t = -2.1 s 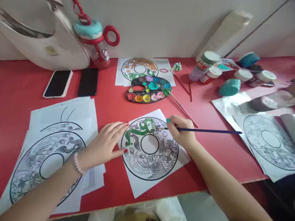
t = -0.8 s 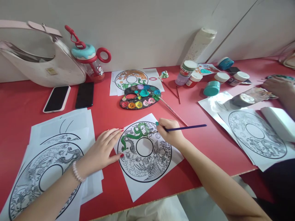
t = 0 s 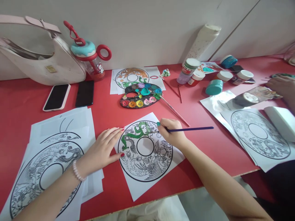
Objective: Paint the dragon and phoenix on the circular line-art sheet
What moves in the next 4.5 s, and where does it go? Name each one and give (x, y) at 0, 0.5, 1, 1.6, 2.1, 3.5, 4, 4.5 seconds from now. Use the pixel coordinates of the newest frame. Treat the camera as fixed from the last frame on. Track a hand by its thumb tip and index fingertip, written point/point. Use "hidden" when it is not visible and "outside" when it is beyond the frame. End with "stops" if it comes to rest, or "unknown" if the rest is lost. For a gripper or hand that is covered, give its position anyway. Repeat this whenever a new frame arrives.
dark blue paintbrush: (182, 130) (182, 130) (181, 129) (183, 128) (184, 129) (183, 100) (184, 91) (185, 133)
right hand: (161, 125)/(169, 130) (162, 125)/(170, 130) (162, 126)/(170, 131) (163, 123)/(171, 129) (162, 124)/(171, 130) (166, 95)/(172, 101) (166, 87)/(172, 93) (163, 127)/(169, 132)

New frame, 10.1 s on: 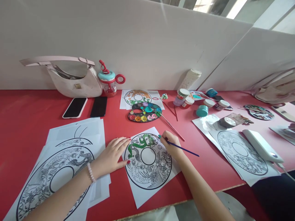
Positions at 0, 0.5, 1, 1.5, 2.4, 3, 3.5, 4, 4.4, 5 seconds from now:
dark blue paintbrush: (177, 146) (177, 146) (178, 145) (179, 145) (181, 128) (172, 112) (174, 114) (189, 146) (185, 143) (181, 141)
right hand: (162, 137)/(166, 142) (163, 137)/(168, 142) (164, 138)/(169, 142) (165, 139)/(170, 143) (167, 121)/(172, 126) (162, 110)/(166, 112) (164, 110)/(168, 113) (163, 138)/(169, 143) (162, 136)/(170, 140) (163, 136)/(171, 139)

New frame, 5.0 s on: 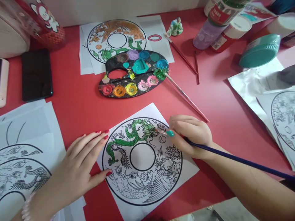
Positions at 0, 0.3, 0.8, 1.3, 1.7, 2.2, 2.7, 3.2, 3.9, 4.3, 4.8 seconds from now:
dark blue paintbrush: (224, 154) (222, 151) (219, 152) (217, 153) (217, 154) (215, 157) (213, 159) (213, 159) (211, 161) (212, 160) (210, 158)
right hand: (168, 130)/(189, 142) (168, 130)/(190, 143) (168, 131)/(189, 143) (168, 132)/(190, 144) (168, 133)/(190, 145) (166, 138)/(188, 149) (167, 137)/(191, 150) (170, 135)/(194, 151) (169, 137)/(193, 153) (169, 134)/(195, 150) (167, 134)/(193, 147)

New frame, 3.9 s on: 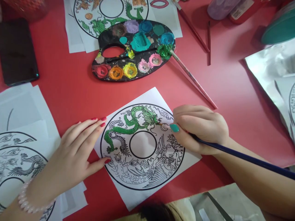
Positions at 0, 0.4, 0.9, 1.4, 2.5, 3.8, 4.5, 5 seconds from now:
dark blue paintbrush: (226, 149) (227, 148) (226, 146) (225, 143) (224, 144) (220, 148) (231, 149) (283, 163)
right hand: (174, 123)/(203, 140) (174, 121)/(205, 137) (172, 120)/(203, 134) (174, 118)/(207, 131) (175, 119)/(210, 131) (168, 121)/(193, 135) stops

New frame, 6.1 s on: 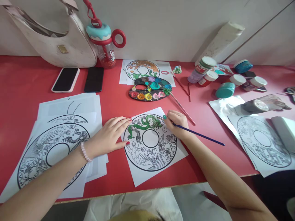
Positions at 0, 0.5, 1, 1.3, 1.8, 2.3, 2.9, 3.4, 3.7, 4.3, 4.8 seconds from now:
dark blue paintbrush: (191, 131) (185, 130) (184, 129) (182, 128) (181, 126) (177, 126) (179, 129) (191, 101) (181, 87) (250, 118) (169, 129)
right hand: (165, 117)/(174, 124) (162, 116)/(171, 124) (163, 117)/(172, 124) (162, 117)/(171, 124) (162, 117)/(170, 124) (161, 117)/(167, 124) (161, 118)/(168, 125) (173, 91)/(177, 100) (169, 84)/(174, 90) (202, 80)/(197, 97) (149, 122)/(158, 128)

